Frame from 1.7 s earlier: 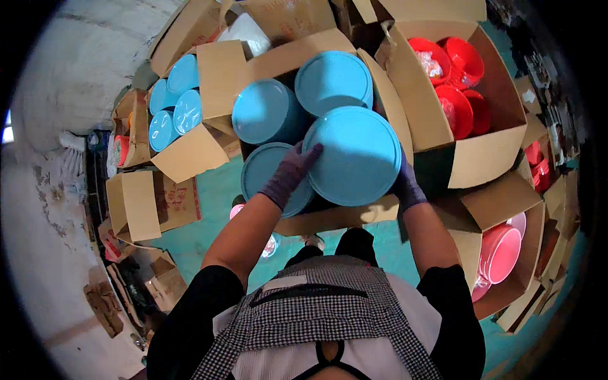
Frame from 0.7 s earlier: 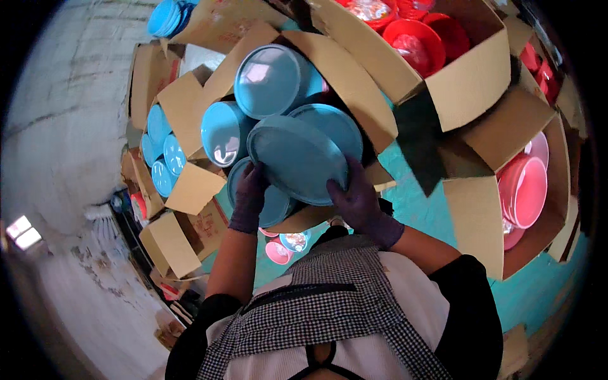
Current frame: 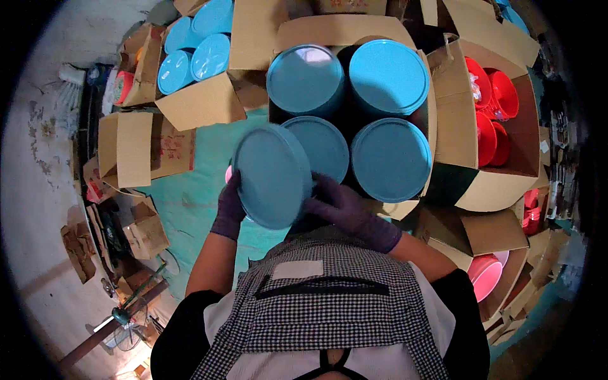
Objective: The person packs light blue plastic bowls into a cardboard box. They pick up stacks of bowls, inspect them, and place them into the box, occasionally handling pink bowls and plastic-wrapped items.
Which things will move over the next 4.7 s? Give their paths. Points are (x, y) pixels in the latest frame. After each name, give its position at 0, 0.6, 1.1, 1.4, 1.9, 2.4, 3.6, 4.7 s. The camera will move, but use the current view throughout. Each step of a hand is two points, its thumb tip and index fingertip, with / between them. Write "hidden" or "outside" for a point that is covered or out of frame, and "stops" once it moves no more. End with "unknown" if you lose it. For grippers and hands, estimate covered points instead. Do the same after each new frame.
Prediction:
pair of light blue lids: (272, 176) (298, 154) (282, 106) (376, 73) (355, 73) (357, 68) (227, 170) (214, 261)
stack of light blue lids: (388, 78) (388, 78) (380, 74) (384, 79) (376, 85) (373, 80) (319, 132) (223, 258)
left hand: (235, 172)/(247, 168) (259, 132)/(274, 134) (267, 95)/(283, 94) (344, 47)/(344, 52) (349, 48)/(333, 38) (361, 48)/(334, 43) (253, 135)/(263, 116) (212, 244)/(215, 228)
right hand: (315, 201)/(315, 176) (373, 164)/(381, 155) (405, 82)/(406, 82) (413, 92)/(405, 85) (417, 89)/(408, 85) (405, 92)/(398, 96) (425, 161)/(393, 91) (239, 320)/(212, 277)

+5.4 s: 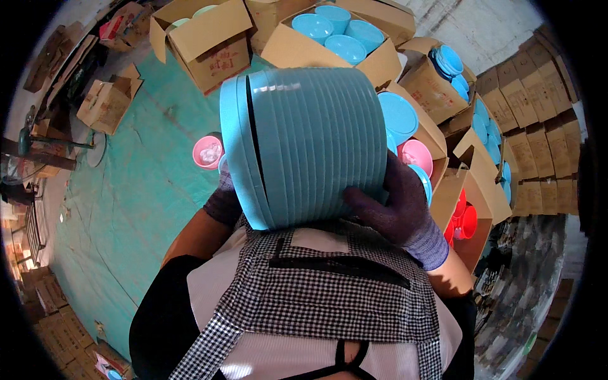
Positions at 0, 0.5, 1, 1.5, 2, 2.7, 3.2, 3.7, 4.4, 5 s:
pair of light blue lids: (238, 154) (242, 151) (258, 149) (279, 147) (284, 149) (291, 148) (296, 148) (375, 147) (418, 144) (416, 158)
stack of light blue lids: (318, 146) (322, 147) (335, 148) (349, 145) (352, 146) (359, 148) (362, 145) (389, 155) (423, 151) (424, 159)
left hand: (248, 139)/(266, 130) (249, 136)/(267, 129) (249, 139)/(268, 132) (267, 139)/(281, 131) (262, 133)/(283, 130) (262, 130)/(285, 129) (279, 143)/(280, 125) (330, 119)/(332, 114) (410, 126)/(401, 123) (402, 132)/(394, 128)
right hand: (351, 197)/(356, 141) (345, 207)/(358, 143) (345, 211)/(379, 142) (351, 204)/(419, 130) (352, 206)/(417, 128) (352, 206)/(419, 129) (352, 200)/(418, 129) (437, 170)/(425, 160) (438, 172)/(428, 167) (432, 180)/(429, 184)

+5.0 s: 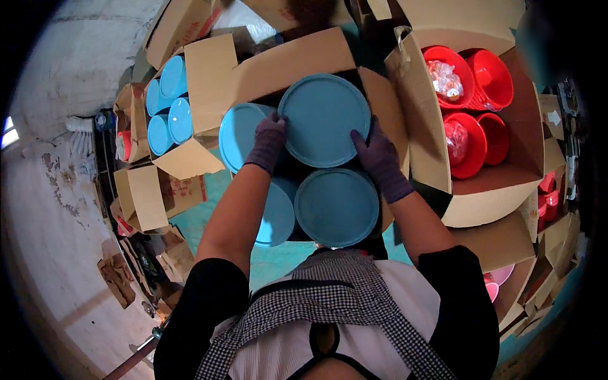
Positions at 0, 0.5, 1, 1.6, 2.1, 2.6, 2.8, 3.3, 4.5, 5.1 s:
pair of light blue lids: (324, 120) (272, 156) (214, 185) (262, 208) (268, 204) (250, 211) (218, 229) hidden (176, 271) (183, 259)
stack of light blue lids: (273, 214) (273, 214) (273, 214) (275, 207) (282, 202) (274, 210) (241, 223) (177, 279) (181, 275) (184, 268)
left hand: (285, 117)/(281, 116) (244, 144)/(250, 125) (198, 194)/(204, 182) (235, 215)/(243, 209) (242, 216)/(246, 209) (236, 224)/(239, 215) (204, 227)/(216, 215) unknown
right hand: (356, 131)/(371, 120) (324, 184)/(312, 154) (251, 211)/(245, 179) (270, 166)/(274, 170) (279, 171)/(279, 169) (262, 180)/(271, 184) (229, 206)/(237, 200) (193, 289)/(184, 251) (184, 301)/(166, 262) (180, 306)/(165, 264)

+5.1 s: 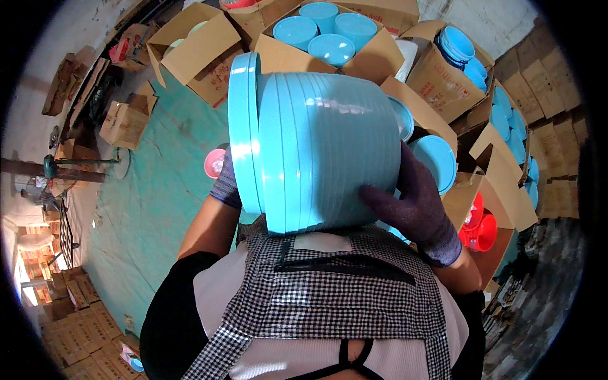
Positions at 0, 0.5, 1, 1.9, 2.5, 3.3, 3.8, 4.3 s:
pair of light blue lids: (245, 133) (253, 131) (263, 133) (265, 134) (267, 135) (278, 128) (334, 151) (326, 145)
stack of light blue lids: (329, 152) (333, 147) (339, 149) (338, 151) (341, 149) (341, 148) (336, 169) (345, 172)
left hand: (257, 130)/(274, 127) (267, 144)/(270, 135) (255, 130)/(268, 120) unknown
right hand: (364, 194)/(371, 131) (355, 197)/(372, 132) (353, 194)/(398, 111) (349, 199)/(402, 107) (343, 195)/(399, 105) (355, 157)/(384, 108) (369, 162)/(366, 159) (359, 176)/(374, 169)

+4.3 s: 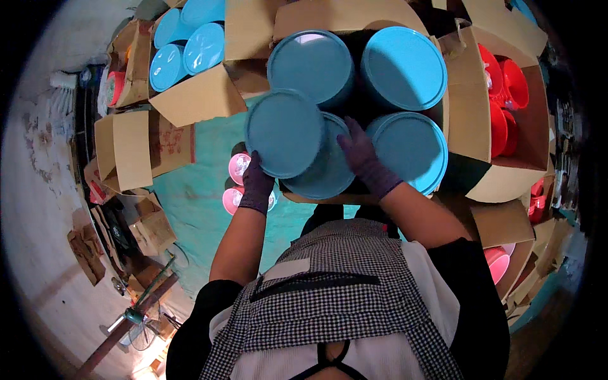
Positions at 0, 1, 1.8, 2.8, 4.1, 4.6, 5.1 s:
pair of light blue lids: (284, 133) (297, 71) (309, 66) (139, 181) (306, 69) stops
stack of light blue lids: (321, 161) (321, 161) (321, 161) (321, 161) (321, 161) (316, 157) (291, 176)
stack of light blue lids: (311, 67) (311, 67) (312, 66) (216, 118) (308, 73) stops
left hand: (254, 150)/(266, 144) (251, 81)/(257, 82) (280, 62)/(271, 64) (162, 172)/(174, 159) (277, 69)/(263, 66) (304, 186)/(287, 176) (257, 205)/(267, 197)
right hand: (336, 140)/(347, 116) (317, 190)/(303, 158) (351, 67)/(347, 67) (262, 152)/(246, 119) (338, 108)/(341, 98) (335, 128)/(332, 125) (324, 152)/(324, 133)

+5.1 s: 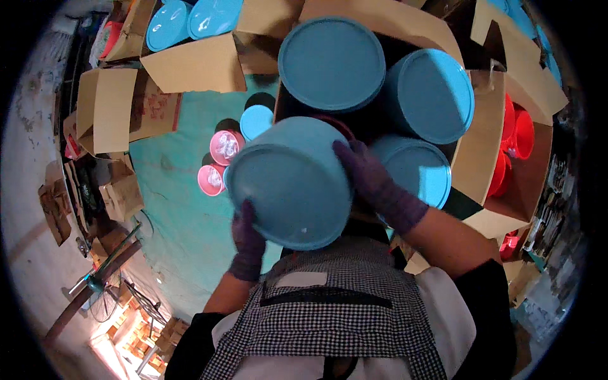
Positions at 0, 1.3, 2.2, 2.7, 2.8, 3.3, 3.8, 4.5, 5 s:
stack of light blue lids: (430, 96) (430, 96) (430, 96) (414, 86) (422, 89) (411, 76) (387, 101) (425, 92) (427, 94)
stack of light blue lids: (290, 183) (307, 153) (319, 160) stops
left hand: (241, 203)/(251, 193) (268, 167)/(267, 163) (395, 159)/(376, 118) (395, 87)/(377, 80) (404, 95)/(382, 81) (291, 89)/(307, 76) (270, 115)/(290, 107) (396, 90)/(377, 82) (387, 190)/(371, 151)
right hand: (332, 165)/(335, 140) (345, 134)/(342, 122) (460, 130)/(453, 116) (454, 103)/(435, 91) (459, 107)/(439, 94) (468, 154)/(463, 121) (458, 155)/(450, 118) (467, 121)/(445, 110) (422, 156)/(414, 150)

